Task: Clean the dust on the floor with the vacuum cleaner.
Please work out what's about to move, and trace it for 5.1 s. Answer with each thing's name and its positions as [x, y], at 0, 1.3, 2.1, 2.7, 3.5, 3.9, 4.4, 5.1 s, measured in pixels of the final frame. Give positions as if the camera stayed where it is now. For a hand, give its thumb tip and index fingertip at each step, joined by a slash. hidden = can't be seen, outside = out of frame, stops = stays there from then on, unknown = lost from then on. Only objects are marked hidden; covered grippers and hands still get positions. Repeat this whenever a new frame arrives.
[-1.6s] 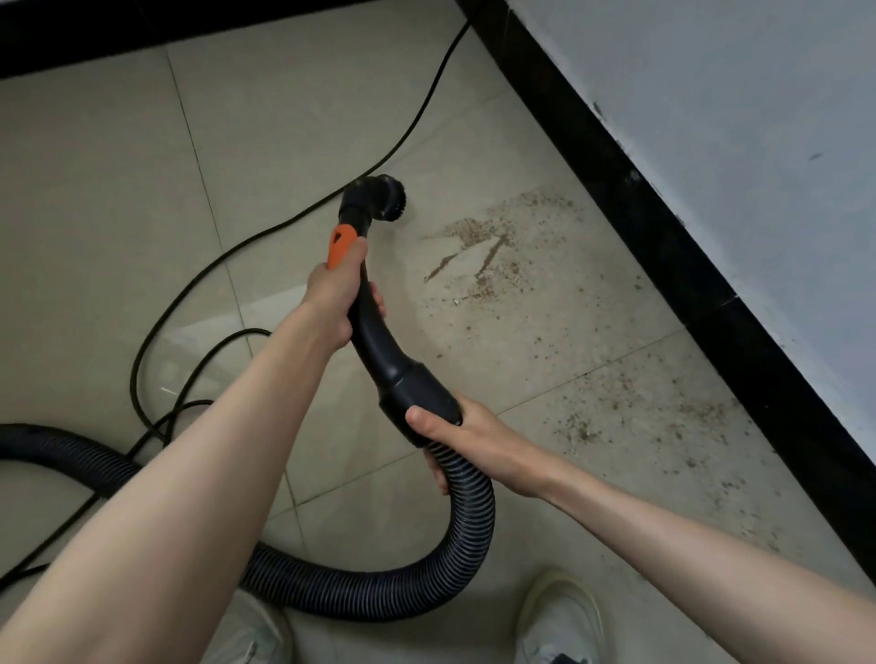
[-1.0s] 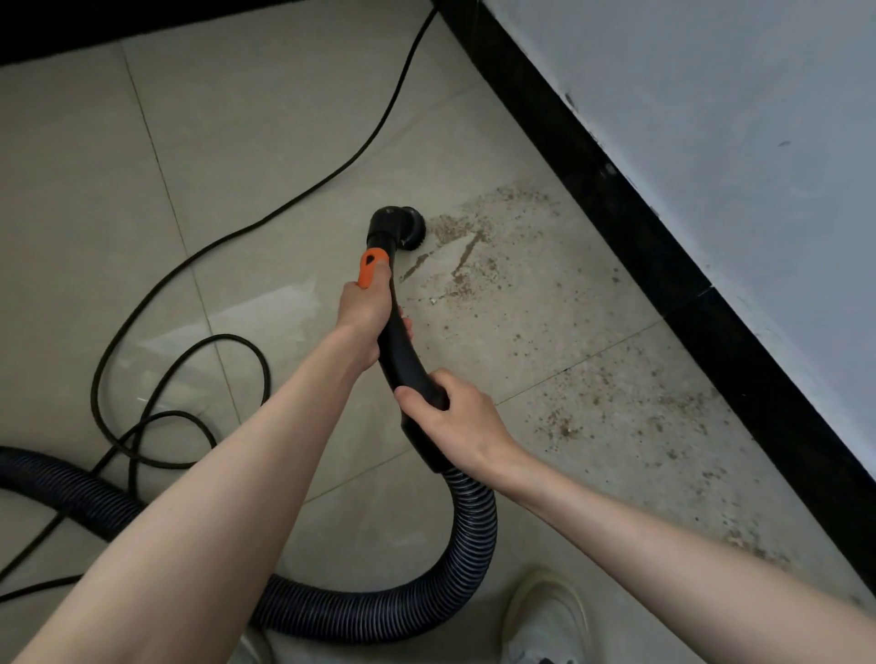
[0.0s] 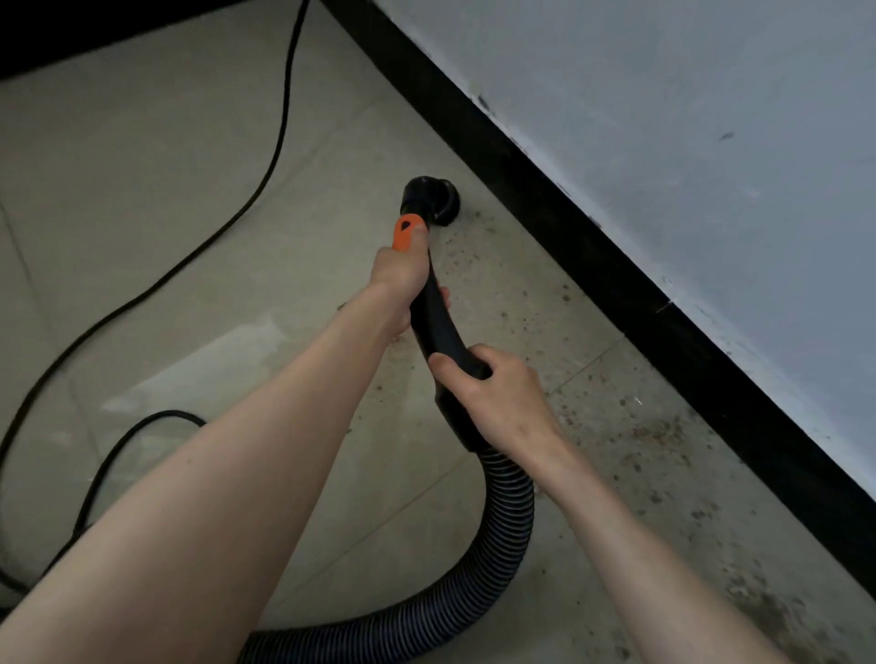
black vacuum hose with handle and brush nozzle: [438, 335] [401, 406] [272, 510] [369, 447] [383, 376] [288, 529] [325, 559] [398, 501]
left hand: [419, 221]/[421, 259] [392, 280]/[400, 321] [212, 393]/[239, 420] [329, 343]/[333, 374] [356, 280]/[361, 307] [237, 398]/[256, 415] [273, 446]/[290, 459] [364, 398]/[368, 412]
right hand: [431, 352]/[450, 386] [386, 437]/[407, 462] [229, 564]/[279, 587] [344, 492]/[376, 535] [365, 398]/[387, 434] [264, 585]/[294, 588] [290, 610]/[339, 628] [375, 542]/[407, 574]

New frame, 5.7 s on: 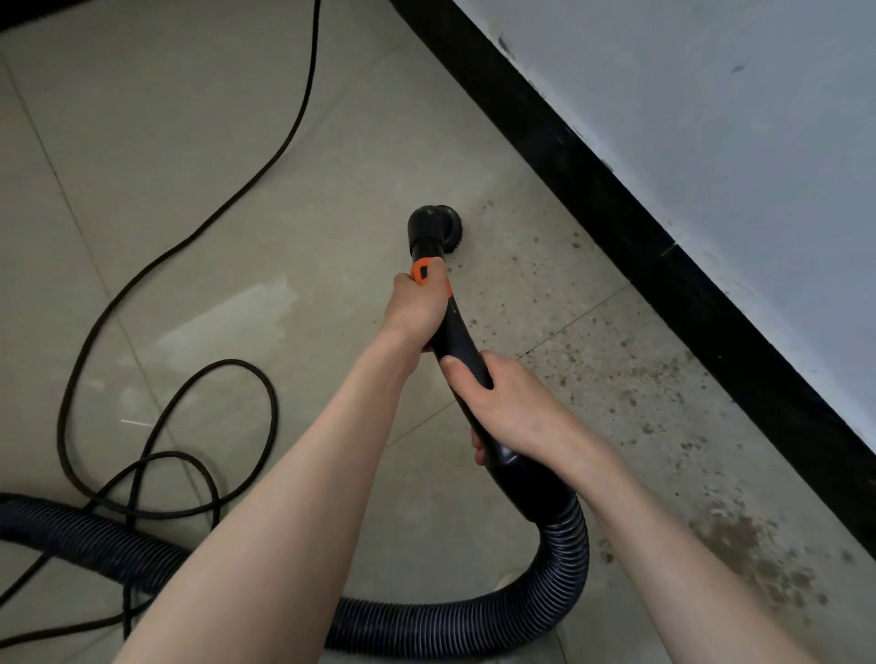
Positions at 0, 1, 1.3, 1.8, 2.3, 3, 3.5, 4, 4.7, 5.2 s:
black vacuum hose with handle and brush nozzle: [456, 342] [511, 296] [541, 335] [543, 348] [577, 360] [376, 459] [310, 561] [387, 490] [445, 441] [501, 381]
left hand: [436, 262]/[430, 282] [525, 210]/[517, 242] [564, 251]/[549, 279] [579, 245]/[552, 263] [615, 255]/[587, 279] [333, 371]/[352, 397] [280, 464]/[301, 482] [353, 405]/[370, 432] [409, 368]/[421, 388] [470, 314]/[485, 346]
right hand: [441, 355]/[460, 389] [490, 288]/[496, 327] [520, 333]/[521, 374] [550, 320]/[526, 359] [597, 335]/[540, 378] [359, 498]/[393, 517] [284, 625]/[329, 635] [364, 540]/[407, 559] [425, 491]/[451, 501] [485, 404]/[509, 436]

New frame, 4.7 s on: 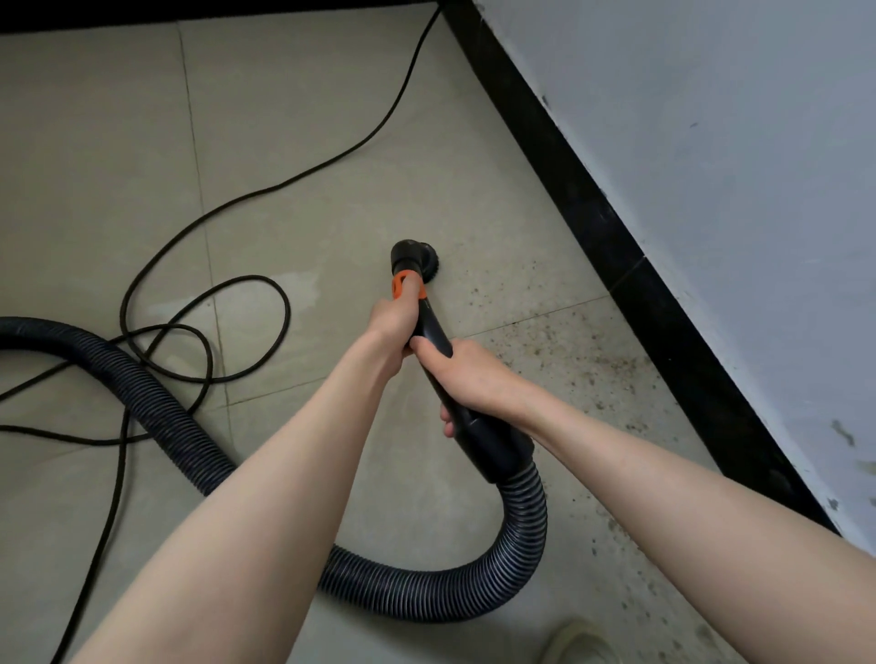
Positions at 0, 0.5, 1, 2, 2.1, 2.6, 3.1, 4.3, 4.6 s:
black vacuum hose with handle and brush nozzle: [433, 333] [486, 300] [426, 334] [413, 399] [406, 425] [410, 442] [426, 476] [530, 400] [572, 390]
left hand: [420, 277]/[423, 307] [475, 252]/[480, 279] [410, 243]/[412, 271] [400, 305]/[415, 342] [388, 328]/[411, 369] [396, 346]/[403, 374] [398, 376]/[395, 398] [526, 312]/[506, 326] [578, 306]/[551, 319]
right hand: [411, 337]/[426, 371] [470, 299]/[482, 339] [431, 344]/[440, 377] [448, 388]/[427, 441] [432, 413]/[422, 474] [424, 462]/[431, 515] [453, 507]/[445, 567] [546, 421]/[536, 464] [587, 412]/[568, 452]

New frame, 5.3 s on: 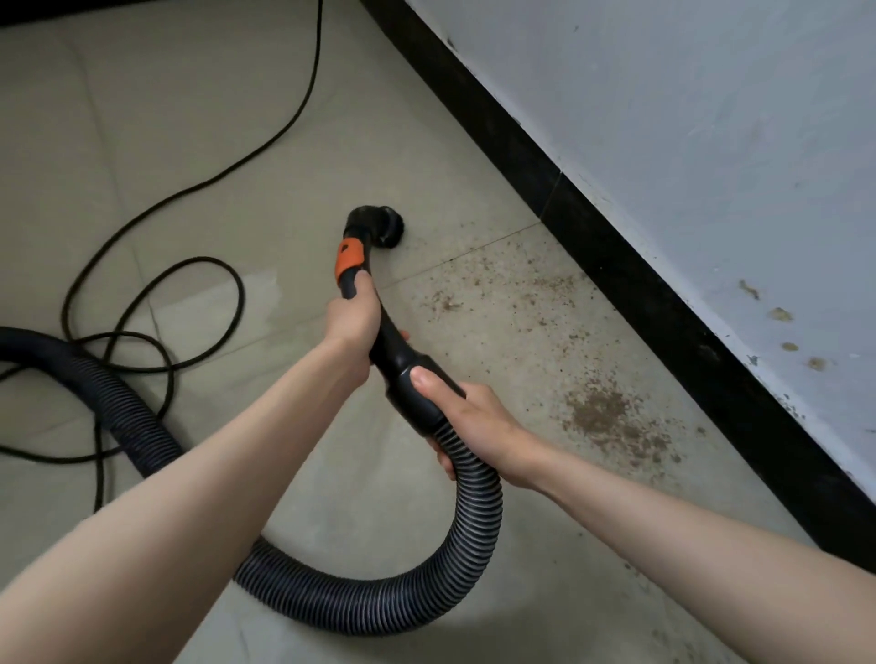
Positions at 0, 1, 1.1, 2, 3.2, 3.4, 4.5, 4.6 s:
black vacuum hose with handle and brush nozzle: [394, 356] [500, 324] [515, 322] [404, 387] [515, 354] [541, 335] [390, 448] [399, 463]
left hand: [367, 275]/[363, 303] [477, 246]/[466, 274] [497, 244]/[485, 270] [366, 299]/[376, 333] [491, 278]/[484, 303] [523, 263]/[505, 285] [359, 320]/[359, 354] [369, 334]/[373, 368]
right hand: [407, 370]/[423, 416] [520, 338]/[516, 395] [533, 336]/[527, 394] [426, 407]/[445, 454] [523, 366]/[526, 409] [551, 348]/[553, 389] [397, 489]/[412, 508] [404, 509]/[415, 527]

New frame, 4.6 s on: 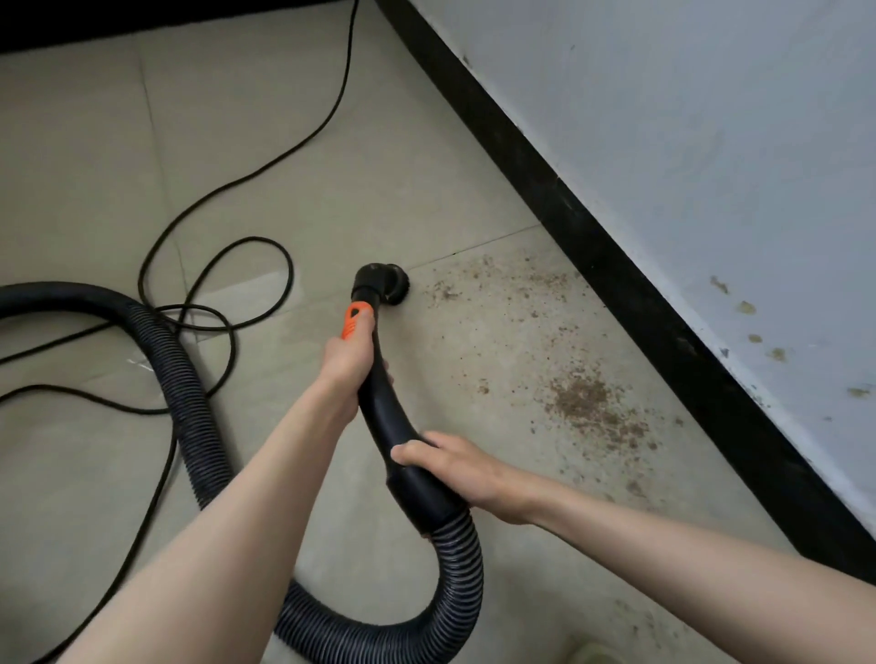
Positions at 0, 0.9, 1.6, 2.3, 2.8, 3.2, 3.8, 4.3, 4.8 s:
black vacuum hose with handle and brush nozzle: [386, 416] [433, 375] [521, 334] [526, 338] [433, 395] [402, 428] [478, 399] [524, 376] [566, 365]
left hand: [369, 306]/[372, 339] [423, 287]/[425, 321] [519, 254]/[509, 287] [537, 264]/[530, 300] [432, 297]/[431, 332] [382, 330]/[389, 366] [467, 307]/[465, 343] [519, 291]/[509, 322] [570, 282]/[556, 316]
right hand: [385, 449]/[394, 466] [435, 388]/[447, 433] [531, 338]/[531, 394] [533, 340]/[542, 391] [434, 406]/[460, 454] [400, 443]/[441, 488] [480, 413]/[505, 460] [534, 389]/[536, 435] [574, 376]/[573, 424]

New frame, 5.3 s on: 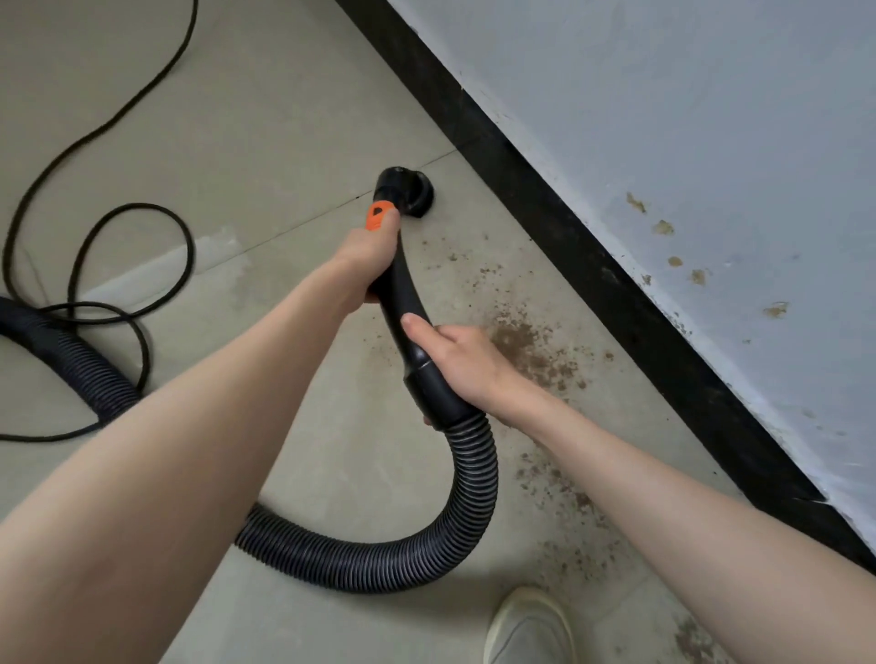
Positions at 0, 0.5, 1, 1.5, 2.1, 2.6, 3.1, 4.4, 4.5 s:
black vacuum hose with handle and brush nozzle: [401, 303] [304, 415] [309, 466] [357, 435] [407, 385] [444, 349] [481, 353] [345, 531] [356, 544]
left hand: [396, 208]/[396, 247] [282, 295]/[299, 339] [276, 355]/[296, 385] [335, 331]/[342, 354] [392, 288]/[395, 312] [436, 257]/[436, 286] [494, 260]/[484, 290] [302, 404]/[324, 424] [309, 419]/[334, 436]
right hand: [391, 315]/[416, 365] [302, 434]/[338, 482] [303, 502]/[347, 549] [352, 472]/[374, 518] [399, 416]/[449, 457] [450, 370]/[490, 421] [487, 374]/[495, 429] [346, 582]/[414, 643] [359, 598]/[426, 656]

